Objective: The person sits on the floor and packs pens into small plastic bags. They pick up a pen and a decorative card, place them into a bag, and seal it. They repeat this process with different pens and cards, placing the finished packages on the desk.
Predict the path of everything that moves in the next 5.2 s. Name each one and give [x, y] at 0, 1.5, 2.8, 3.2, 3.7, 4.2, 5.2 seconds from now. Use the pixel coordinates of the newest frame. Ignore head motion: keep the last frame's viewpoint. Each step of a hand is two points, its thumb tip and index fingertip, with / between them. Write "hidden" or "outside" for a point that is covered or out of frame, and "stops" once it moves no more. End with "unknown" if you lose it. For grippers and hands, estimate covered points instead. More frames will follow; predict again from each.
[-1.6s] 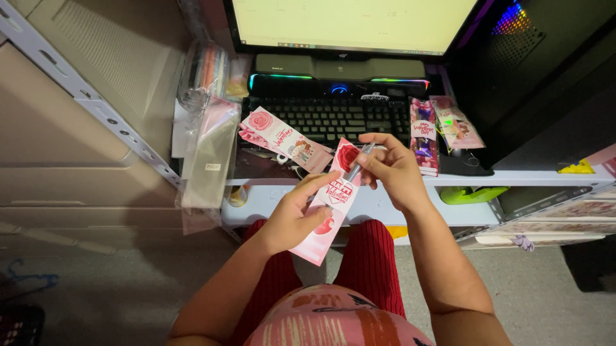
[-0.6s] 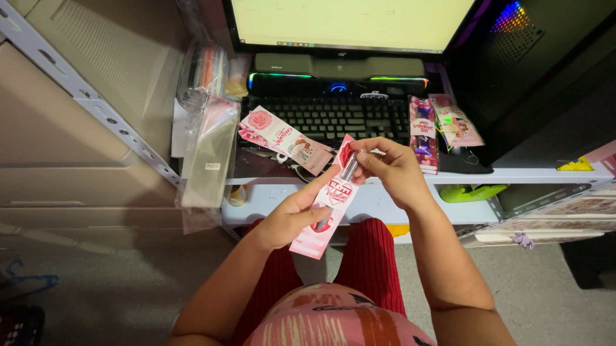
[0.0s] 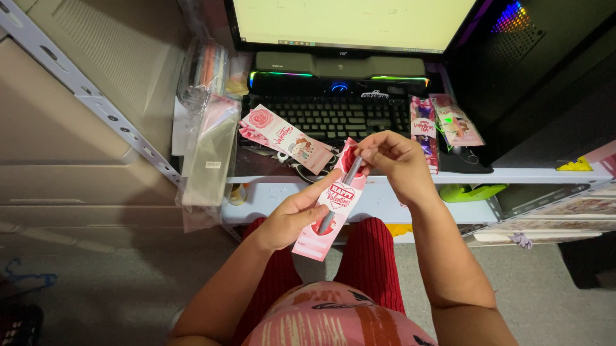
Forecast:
pink Valentine card with red rose: [334, 200] [335, 200] [342, 160] [344, 157] [345, 159] [350, 166] [367, 171]
grey pen: [340, 194] [333, 205] [339, 169] [339, 167] [339, 171] [346, 173] [362, 179]
left hand: [327, 209]/[337, 174] [330, 209]/[335, 169] [330, 215]/[326, 179] [330, 209]/[321, 173] [331, 213]/[323, 182] [267, 158]/[259, 146] [185, 124]/[189, 121]
right hand: [362, 151]/[360, 146] [347, 166]/[345, 164] [349, 158]/[351, 158] [352, 157]/[353, 158] [352, 160]/[352, 161] [352, 167]/[356, 158] [368, 171]/[371, 162]

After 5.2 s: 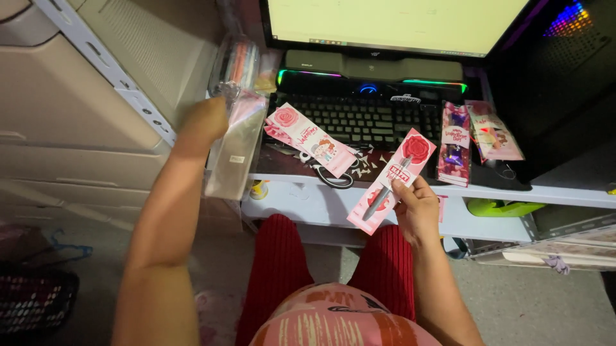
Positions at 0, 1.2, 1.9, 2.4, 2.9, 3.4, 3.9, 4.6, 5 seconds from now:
pink Valentine card with red rose: [393, 181] [503, 134] [509, 116] [493, 104] [479, 114] [473, 115] [505, 111] [513, 109] [518, 112]
grey pen: [387, 188] [486, 143] [489, 123] [473, 111] [462, 120] [459, 120] [489, 115] [494, 115] [496, 120]
clear plastic sleeve bag: hidden [360, 179] [384, 190] [397, 186] [397, 189] [387, 193] [398, 195] stops
left hand: [215, 119]/[219, 116] [371, 151]/[366, 140] [382, 160]/[381, 162] [394, 153]/[386, 155] [402, 154]/[391, 157] [405, 166]/[396, 161] [402, 166]/[394, 169] [405, 156]/[416, 144] [409, 150]/[416, 145]
right hand: [394, 181]/[398, 171] [508, 140]/[543, 127] [507, 118]/[550, 107] [490, 104]/[527, 93] [482, 113]/[512, 100] [482, 108]/[497, 95] [510, 108]/[535, 100] [520, 108]/[554, 96] [519, 114]/[555, 103]

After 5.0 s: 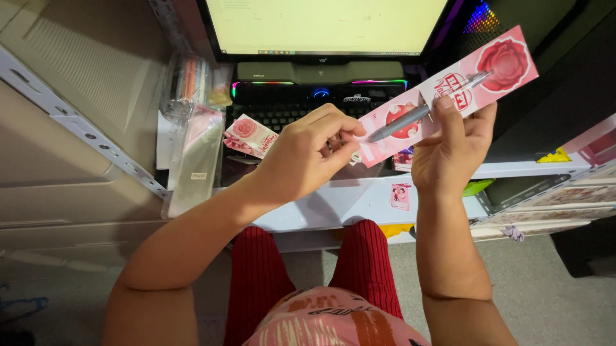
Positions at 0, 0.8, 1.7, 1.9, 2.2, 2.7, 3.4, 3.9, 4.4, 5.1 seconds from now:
pink Valentine card with red rose: [445, 98] [435, 98] [427, 109] [409, 117] [395, 125] [387, 130] [382, 138] [352, 172] [332, 191] [324, 204]
grey pen: [428, 108] [426, 104] [415, 118] [399, 127] [385, 137] [374, 141] [369, 150] [343, 185] [322, 204] [315, 217]
clear plastic sleeve bag: [346, 187] [352, 191] [350, 201] [349, 204] [342, 207] [333, 208] [328, 211] [316, 215] [300, 224] [304, 231]
left hand: [355, 143]/[359, 137] [364, 151]/[366, 148] [362, 153]/[357, 153] [361, 163]/[351, 163] [360, 165]/[349, 163] [360, 155]/[350, 158] [355, 155]/[348, 160] [354, 160]/[345, 162] [350, 157]/[342, 160] [351, 155]/[344, 156]
right hand: [446, 100]/[472, 87] [445, 95]/[459, 82] [433, 109]/[449, 90] [413, 113]/[426, 95] [395, 119]/[408, 97] [380, 131]/[399, 104] [409, 118]/[421, 95] [378, 128]/[398, 93] [370, 146]/[374, 122] [363, 151]/[361, 134]

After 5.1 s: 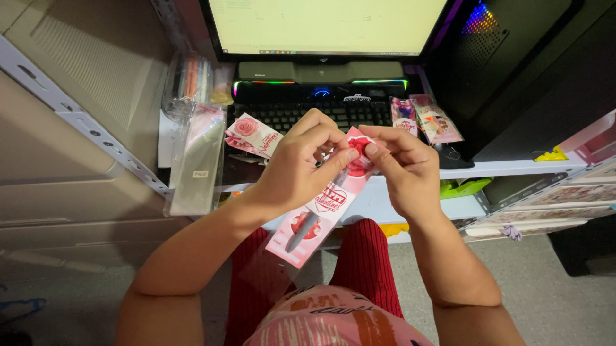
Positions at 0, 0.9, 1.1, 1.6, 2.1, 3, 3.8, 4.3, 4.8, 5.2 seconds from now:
pink Valentine card with red rose: [325, 199] [340, 184] [348, 183] [372, 208] [363, 191] [363, 213] [352, 173] [334, 176] [328, 176] [317, 198]
grey pen: [317, 211] [334, 193] [341, 193] [367, 224] [358, 202] [359, 229] [349, 186] [331, 188] [325, 187] [312, 205]
clear plastic sleeve bag: [306, 226] [336, 192] [344, 189] [370, 217] [363, 191] [363, 208] [353, 161] [336, 165] [331, 165] [321, 189]
left hand: [352, 150]/[345, 152] [352, 143]/[344, 143] [357, 153]/[347, 152] [375, 160]/[366, 157] [368, 149]/[364, 145] [364, 132]/[364, 132] [344, 152]/[342, 147] [323, 143]/[324, 147] [321, 137]/[321, 140] [335, 165]/[339, 162]
right hand: [363, 147]/[362, 130] [361, 178]/[377, 141] [381, 162]/[386, 155] [413, 163]/[415, 154] [409, 154]/[411, 148] [400, 136]/[401, 135] [386, 108]/[390, 99] [354, 140]/[352, 142] [351, 137]/[348, 142] [345, 157]/[336, 157]

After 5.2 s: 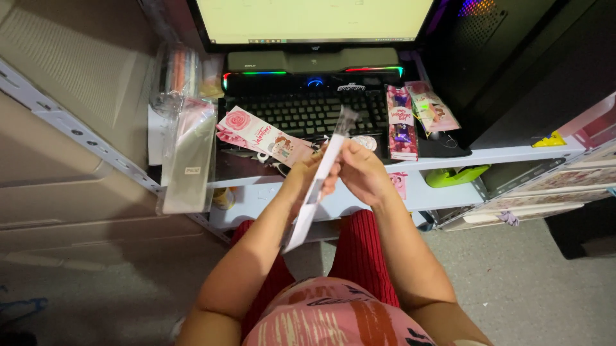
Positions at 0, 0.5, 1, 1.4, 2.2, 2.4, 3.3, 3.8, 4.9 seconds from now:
pink Valentine card with red rose: [315, 192] [342, 203] [342, 209] [351, 221] [346, 207] [354, 201] [352, 200] [353, 201] [336, 209]
grey pen: [310, 199] [343, 208] [343, 219] [353, 225] [346, 215] [354, 209] [350, 209] [353, 210] [334, 218]
clear plastic sleeve bag: [319, 183] [339, 195] [342, 203] [350, 218] [347, 200] [354, 195] [352, 193] [353, 194] [336, 205]
left hand: [332, 158]/[336, 155] [321, 168]/[316, 150] [336, 169]/[340, 163] [341, 172]/[343, 173] [222, 154]/[224, 158] [230, 203]/[228, 208] [289, 222]/[303, 220] [233, 296]/[227, 310] [321, 175]/[326, 174]
right hand: [342, 149]/[333, 149] [338, 172]/[343, 169] [346, 172]/[343, 167] [343, 179]/[338, 174] [371, 164]/[365, 160] [378, 157]/[373, 152] [373, 155]/[371, 149] [373, 161]/[370, 155] [358, 170]/[361, 164]

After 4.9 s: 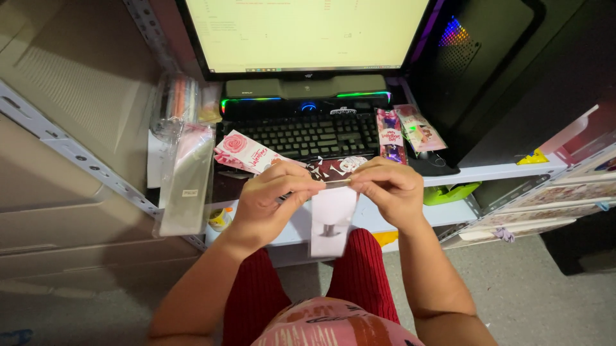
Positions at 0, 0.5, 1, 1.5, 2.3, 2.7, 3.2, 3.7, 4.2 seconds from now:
pink Valentine card with red rose: [331, 221] [333, 219] [340, 219] [350, 219] [345, 212] [326, 209] [311, 196] [330, 176] [444, 139]
grey pen: [329, 230] [332, 228] [338, 227] [350, 228] [345, 221] [324, 217] [314, 212] [330, 187] [439, 148]
clear plastic sleeve bag: [331, 217] [333, 216] [340, 216] [350, 217] [345, 212] [326, 209] [311, 196] [330, 176] [444, 139]
left hand: [316, 188]/[320, 188] [308, 188]/[322, 195] [309, 190]/[327, 203] [308, 195]/[328, 207] [332, 185]/[333, 181] [312, 167]/[304, 141] [307, 143]/[314, 126] [329, 180]/[330, 160] [277, 276]/[279, 266]
right hand: [351, 184]/[354, 178] [359, 188]/[359, 192] [366, 185]/[365, 189] [370, 181]/[369, 186] [351, 194]/[363, 141] [368, 162]/[356, 131] [322, 215]/[319, 211] [331, 218]/[332, 206] [426, 182]/[430, 175]

